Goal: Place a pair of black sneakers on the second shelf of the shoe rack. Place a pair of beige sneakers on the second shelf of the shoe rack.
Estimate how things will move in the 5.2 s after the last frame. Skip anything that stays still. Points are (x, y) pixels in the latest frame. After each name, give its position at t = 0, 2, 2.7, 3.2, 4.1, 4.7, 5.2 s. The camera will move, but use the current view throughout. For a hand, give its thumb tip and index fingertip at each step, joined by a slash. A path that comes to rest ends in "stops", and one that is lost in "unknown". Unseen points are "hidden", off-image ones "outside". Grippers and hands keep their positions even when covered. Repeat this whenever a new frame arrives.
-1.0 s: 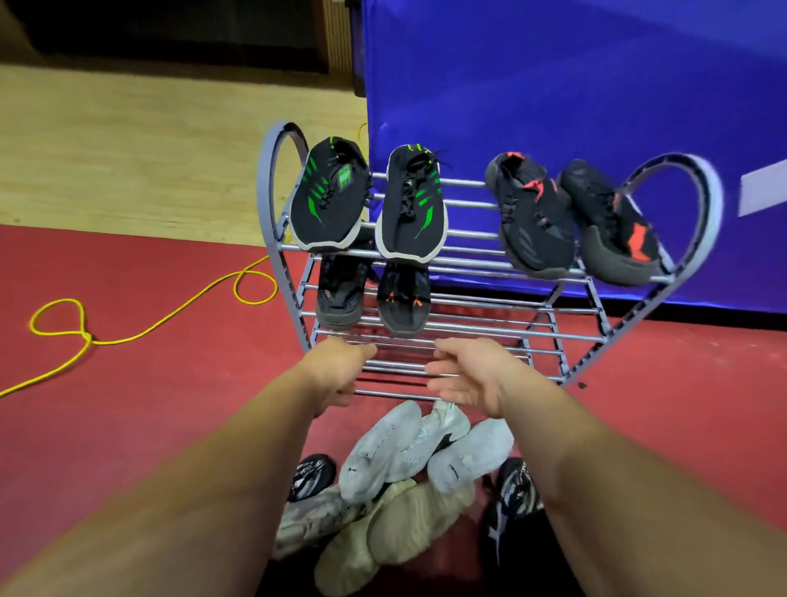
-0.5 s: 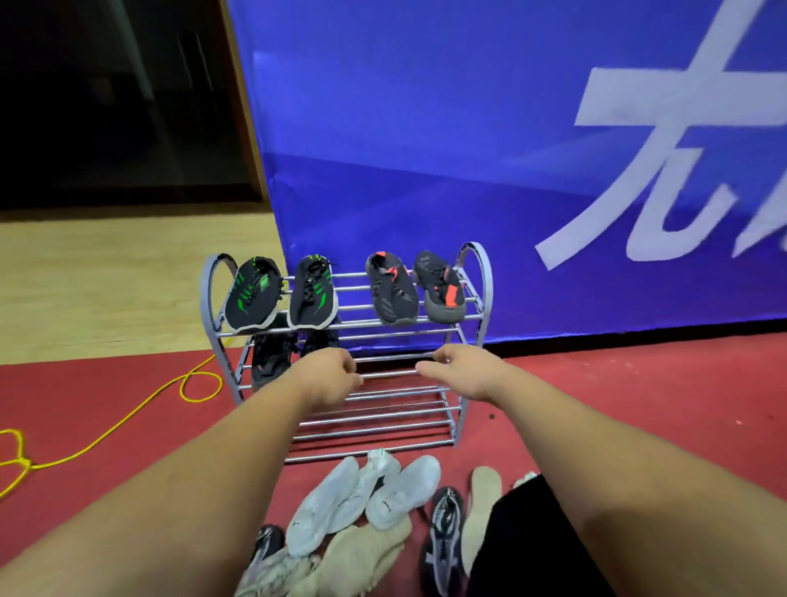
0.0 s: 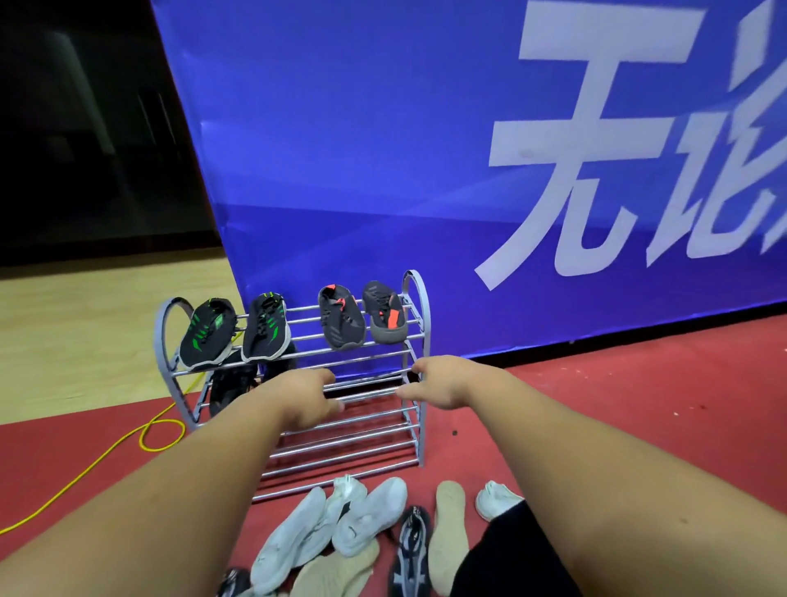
beige sneaker: (338, 572) (338, 572) outside (322, 494) (330, 488) (295, 458) (284, 445)
beige sneaker: (449, 535) (449, 535) (428, 511) (384, 518) (380, 527) (380, 464) (382, 411)
left hand: (343, 402)/(330, 376) (337, 578)/(321, 562) (329, 591)/(328, 596) (327, 511)/(326, 498) (341, 513)/(344, 515) (285, 469)/(287, 471) (266, 429)/(266, 446)
right hand: (397, 388)/(415, 365) (430, 529)/(430, 531) (412, 512)/(415, 519) (379, 524)/(377, 516) (371, 561)/(379, 572) (387, 465)/(388, 464) (398, 399)/(393, 406)

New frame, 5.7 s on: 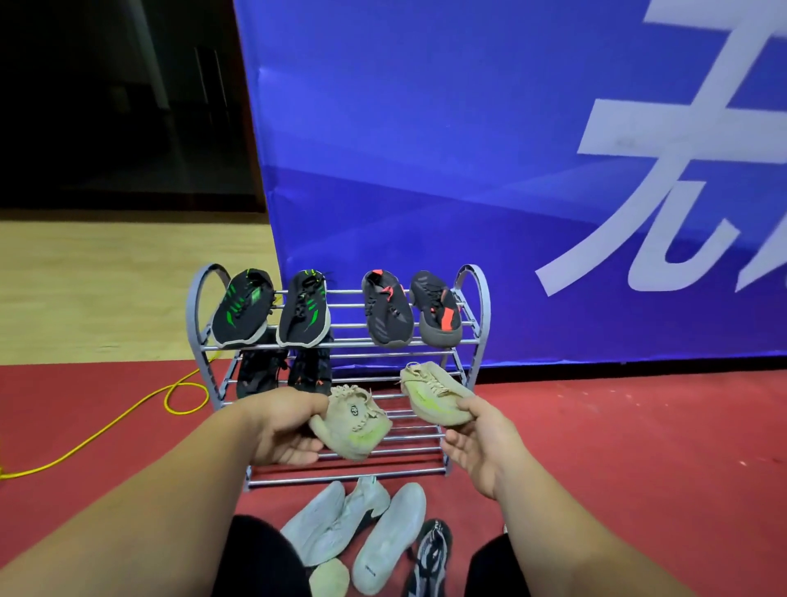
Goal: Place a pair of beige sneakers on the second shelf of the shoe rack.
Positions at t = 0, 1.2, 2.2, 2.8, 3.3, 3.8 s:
beige sneaker: (353, 421) (376, 377) (380, 366) stops
beige sneaker: (435, 393) (431, 373) (429, 367) stops
left hand: (329, 419)/(334, 428) (379, 397)/(375, 387) (387, 391)/(382, 394) (347, 378)/(330, 382) (269, 371)/(261, 340) (108, 479)/(98, 436)
right hand: (454, 404)/(447, 407) (435, 398)/(428, 403) (424, 390)/(420, 396) (437, 358)/(432, 372) (400, 358)/(421, 370) (278, 427)/(297, 412)

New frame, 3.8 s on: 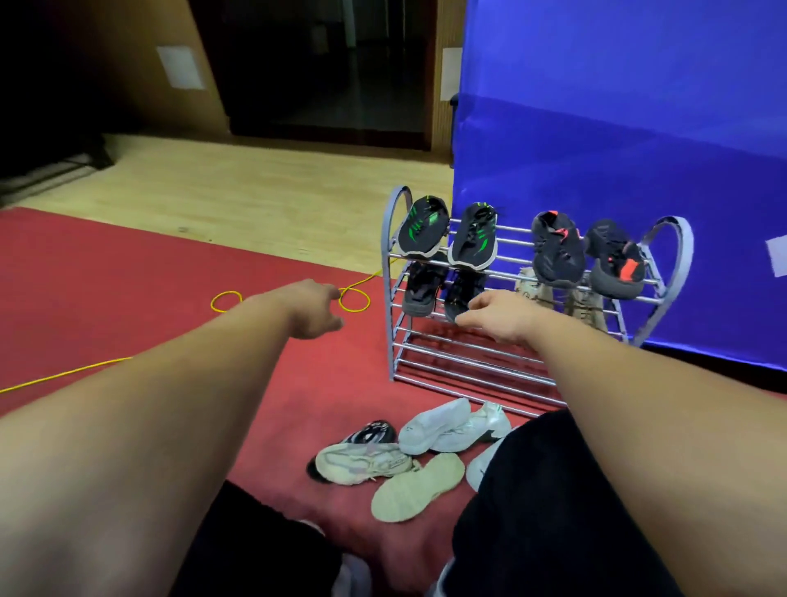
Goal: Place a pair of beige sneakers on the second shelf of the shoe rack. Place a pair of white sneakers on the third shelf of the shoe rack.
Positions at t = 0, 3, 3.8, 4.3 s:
white sneaker with green and black accents: hidden (690, 537) (586, 438) (537, 423)
left hand: (343, 318)/(335, 292) (585, 488)/(579, 484) (469, 430)/(463, 421) (440, 424)/(434, 419)
right hand: (456, 317)/(468, 314) (741, 559)/(736, 566) (611, 454)/(607, 450) (576, 416)/(573, 417)

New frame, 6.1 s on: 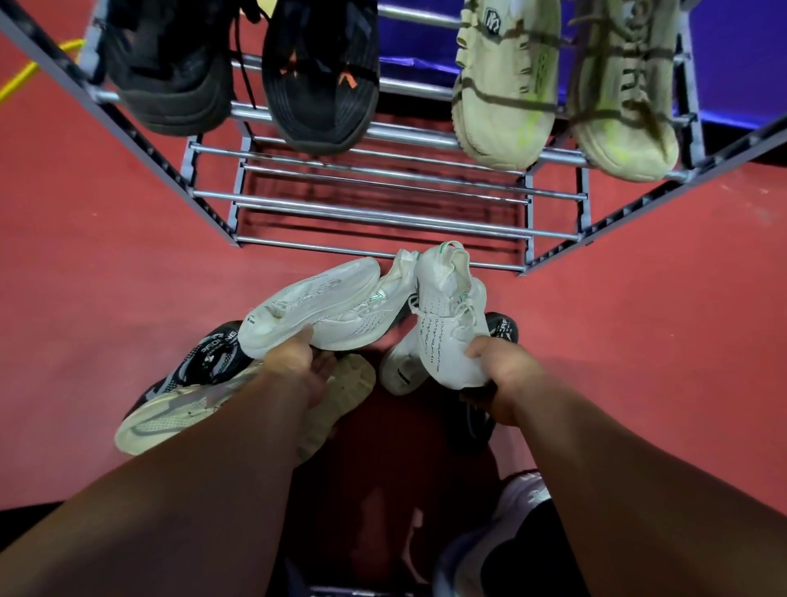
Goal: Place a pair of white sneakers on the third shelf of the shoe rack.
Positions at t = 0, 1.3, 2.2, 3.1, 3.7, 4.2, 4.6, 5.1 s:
white sneaker with green and black accents: (450, 318) (587, 435) (359, 362) (346, 191) (319, 173) (321, 185) stops
white sneaker with green and black accents: (370, 309) (263, 325) (144, 337) (212, 172) (236, 177) (235, 186) (235, 174) (234, 171)
left hand: (318, 325)/(320, 331) (156, 394)/(162, 398) (8, 374)/(45, 386) (198, 201)/(217, 193) (239, 196)/(247, 194) (232, 219)/(244, 208) (231, 200)/(239, 189) (202, 246)/(194, 250)
right hand: (460, 355)/(459, 354) (660, 431)/(680, 443) (457, 379)/(456, 387) (367, 226)/(369, 188) (337, 189)/(338, 173) (335, 222)/(346, 189) (336, 230)/(352, 193) (341, 228)/(343, 231)

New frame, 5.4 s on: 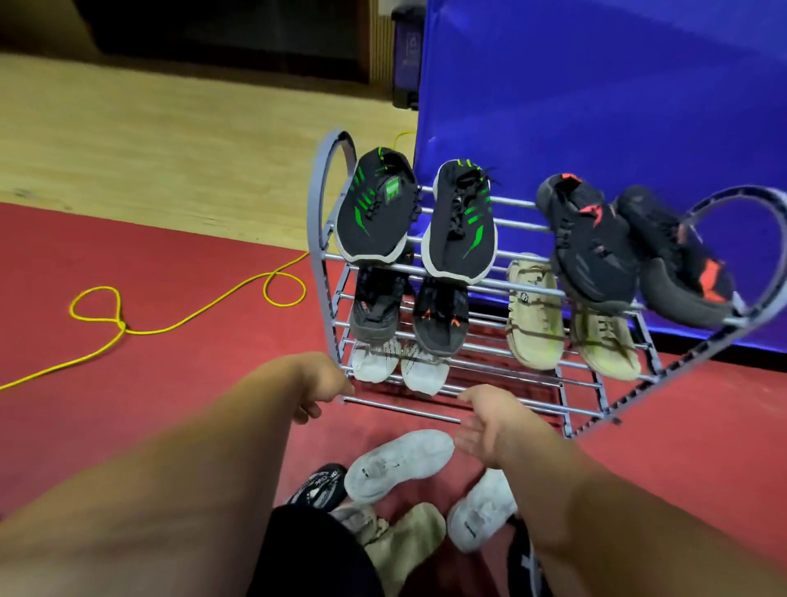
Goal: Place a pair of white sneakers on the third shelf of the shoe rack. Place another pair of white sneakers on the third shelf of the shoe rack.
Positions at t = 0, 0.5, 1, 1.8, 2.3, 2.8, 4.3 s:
plain white sneaker: (398, 464) (398, 464) (398, 464) (398, 464) (400, 461) (419, 468) (496, 513)
plain white sneaker: (482, 508) (482, 508) (482, 508) (482, 508) (482, 508) (493, 487) (603, 502)
left hand: (347, 389)/(338, 391) (370, 412)/(357, 410) (351, 452)/(348, 453) (363, 469)/(347, 470) (375, 455)/(376, 466) (416, 484)/(404, 490) (489, 465)/(482, 456)
right hand: (459, 403)/(463, 408) (516, 406)/(505, 412) (479, 432)/(471, 438) (420, 459)/(417, 465) (424, 467)/(418, 474) (506, 491)/(508, 498) (612, 488)/(586, 499)

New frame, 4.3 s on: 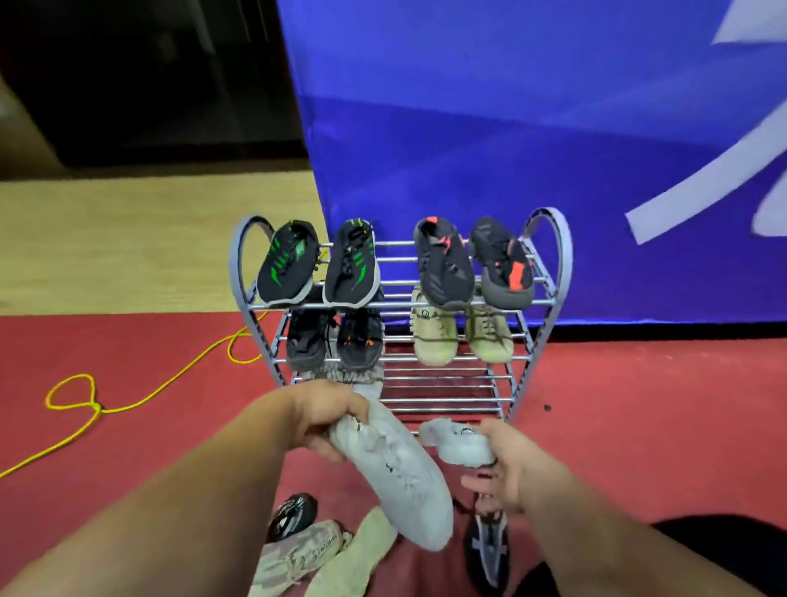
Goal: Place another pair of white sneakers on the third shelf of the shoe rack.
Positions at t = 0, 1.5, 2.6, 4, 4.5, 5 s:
plain white sneaker: (393, 471) (449, 383) (414, 454) (432, 389) (436, 391) (431, 384)
plain white sneaker: (459, 442) (539, 407) (502, 438) (481, 384) stops
left hand: (363, 425)/(368, 425) (454, 384)/(408, 324) (408, 468)/(415, 470) (429, 384)/(427, 380) (436, 404)/(430, 392) (427, 393)/(422, 390)
right hand: (469, 433)/(461, 449) (562, 413)/(533, 402) (514, 422)/(507, 435) (483, 401)/(480, 404) (480, 397)/(477, 402) (477, 403)/(472, 407)

